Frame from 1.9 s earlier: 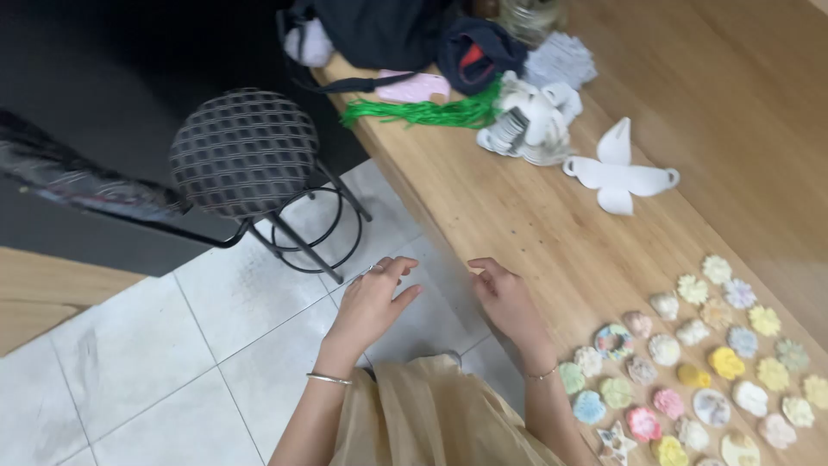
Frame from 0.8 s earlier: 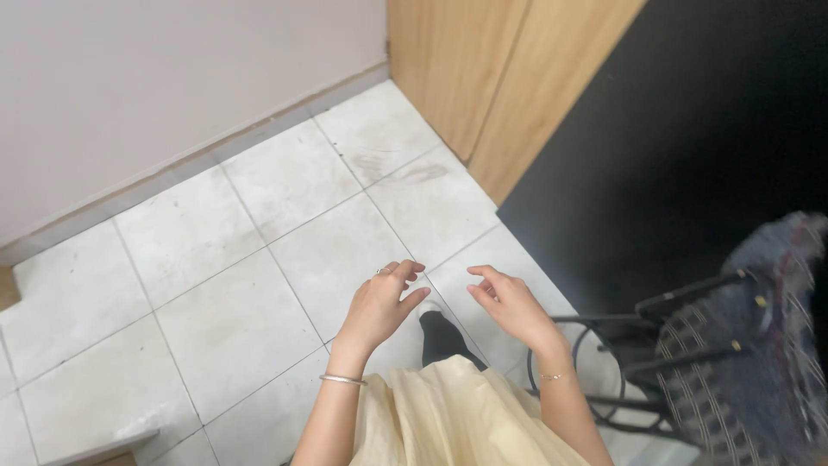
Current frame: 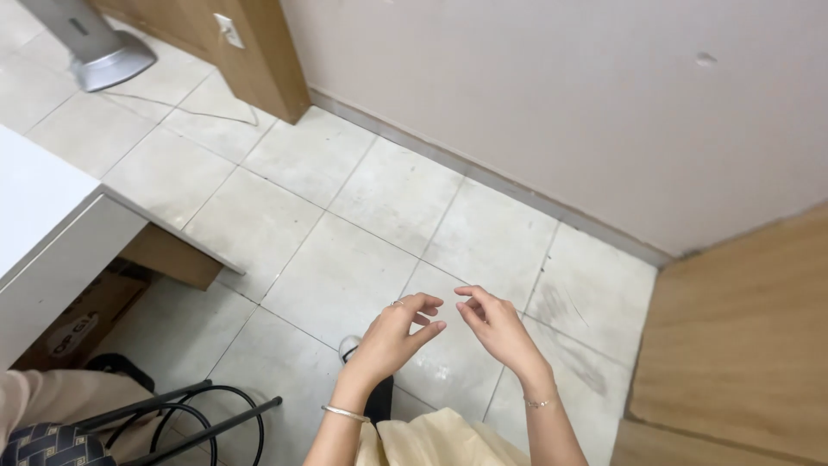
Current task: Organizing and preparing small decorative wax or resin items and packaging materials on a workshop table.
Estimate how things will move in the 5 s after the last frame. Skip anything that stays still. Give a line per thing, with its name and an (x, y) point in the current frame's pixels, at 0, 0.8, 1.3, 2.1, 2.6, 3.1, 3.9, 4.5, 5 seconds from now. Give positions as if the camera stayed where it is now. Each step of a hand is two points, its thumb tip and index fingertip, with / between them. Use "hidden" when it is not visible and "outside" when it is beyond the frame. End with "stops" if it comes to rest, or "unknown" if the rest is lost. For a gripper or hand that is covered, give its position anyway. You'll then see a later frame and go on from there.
left hand: (444, 324)/(438, 304) (160, 137)/(157, 135) (95, 13)/(91, 17) outside outside outside outside outside outside
right hand: (460, 305)/(457, 293) (234, 109)/(232, 109) outside outside outside outside outside outside outside

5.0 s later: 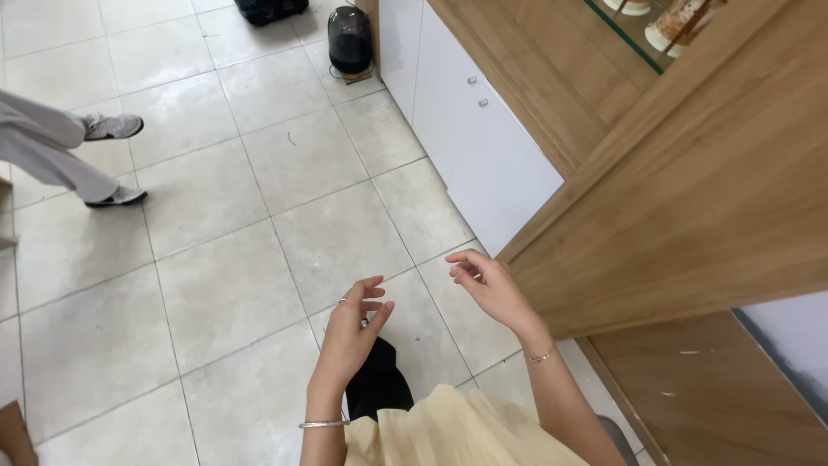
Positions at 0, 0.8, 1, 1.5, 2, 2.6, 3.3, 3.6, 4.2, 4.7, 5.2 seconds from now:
left hand: (390, 303)/(380, 279) (362, 57)/(363, 54) (366, 5)/(366, 1) outside outside outside outside outside outside outside outside
right hand: (455, 270)/(448, 261) (418, 71)/(416, 69) (419, 35)/(417, 34) outside outside outside outside outside outside outside outside

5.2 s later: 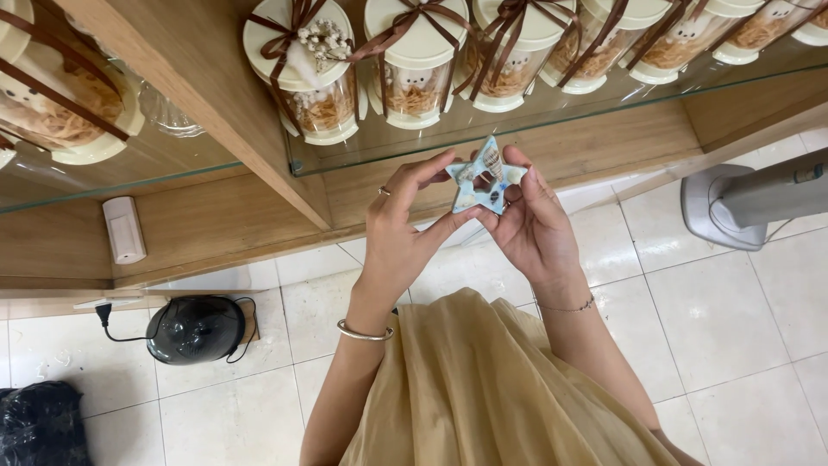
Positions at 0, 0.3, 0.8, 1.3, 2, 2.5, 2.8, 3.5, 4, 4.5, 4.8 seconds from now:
light blue star-shaped wax ornament: (485, 179) (491, 180) (486, 176) (495, 180) (504, 179) (501, 192) (489, 171) (560, 190) (689, 235) outside outside
left hand: (476, 214)/(449, 152) (483, 215)/(458, 156) (492, 207)/(450, 144) (483, 204)/(463, 160) (474, 197)/(481, 198) (469, 195)/(498, 210) (464, 192)/(470, 199) (570, 231)/(518, 188) (687, 280)/(676, 239) outside outside
right hand: (535, 173)/(510, 152) (536, 173)/(512, 152) (526, 174)/(501, 157) (545, 176)/(522, 160) (538, 170)/(520, 181) (533, 179)/(520, 177) (531, 184)/(517, 154) (586, 211)/(572, 166) (724, 248)/(701, 216) outside outside

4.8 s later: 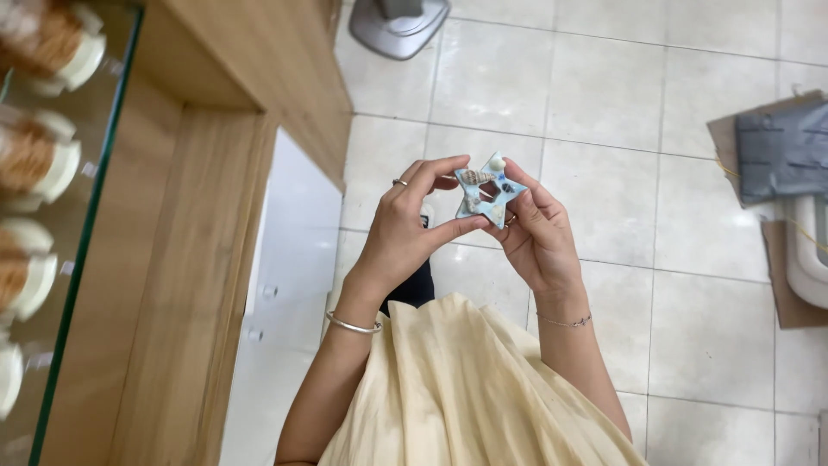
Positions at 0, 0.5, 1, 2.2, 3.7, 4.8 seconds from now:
light blue star-shaped wax ornament: (489, 190) outside outside outside outside outside
left hand: (483, 225)/(467, 161) outside outside outside outside outside
right hand: (528, 191)/(505, 163) outside outside outside outside outside

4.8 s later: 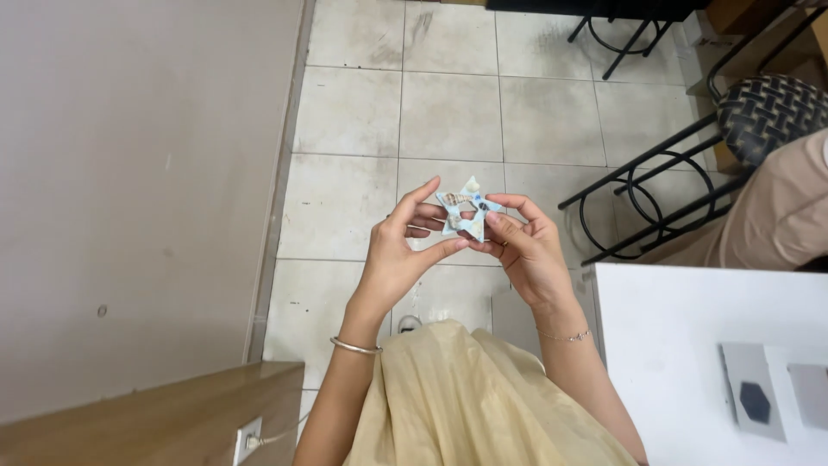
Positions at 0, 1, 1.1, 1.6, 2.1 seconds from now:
light blue star-shaped wax ornament: (467, 211) outside outside outside outside
left hand: (463, 245)/(438, 179) outside outside outside outside
right hand: (495, 214)/(488, 199) outside outside outside outside

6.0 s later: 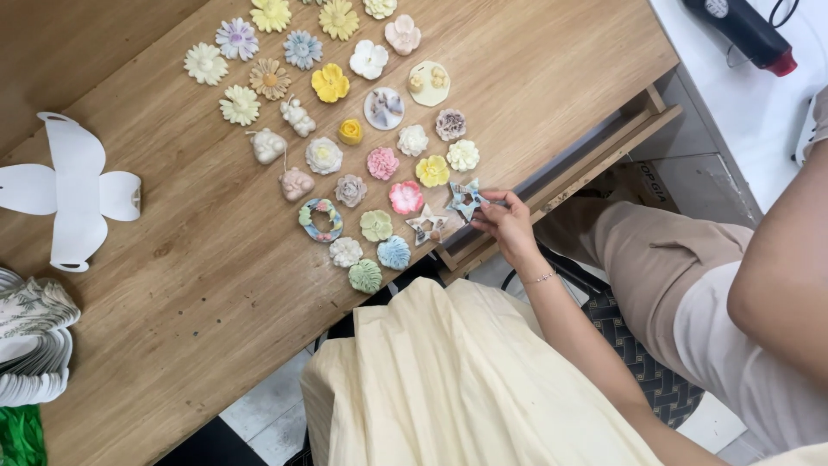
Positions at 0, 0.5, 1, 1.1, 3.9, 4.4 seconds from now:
light blue star-shaped wax ornament: (466, 198) (468, 193) (473, 201) (472, 201) (452, 258) (452, 258)
right hand: (485, 203)/(483, 195) (484, 198)/(482, 191) (492, 198)/(489, 194) (491, 195)/(489, 190) (266, 380)/(256, 367) (278, 360)/(266, 350)

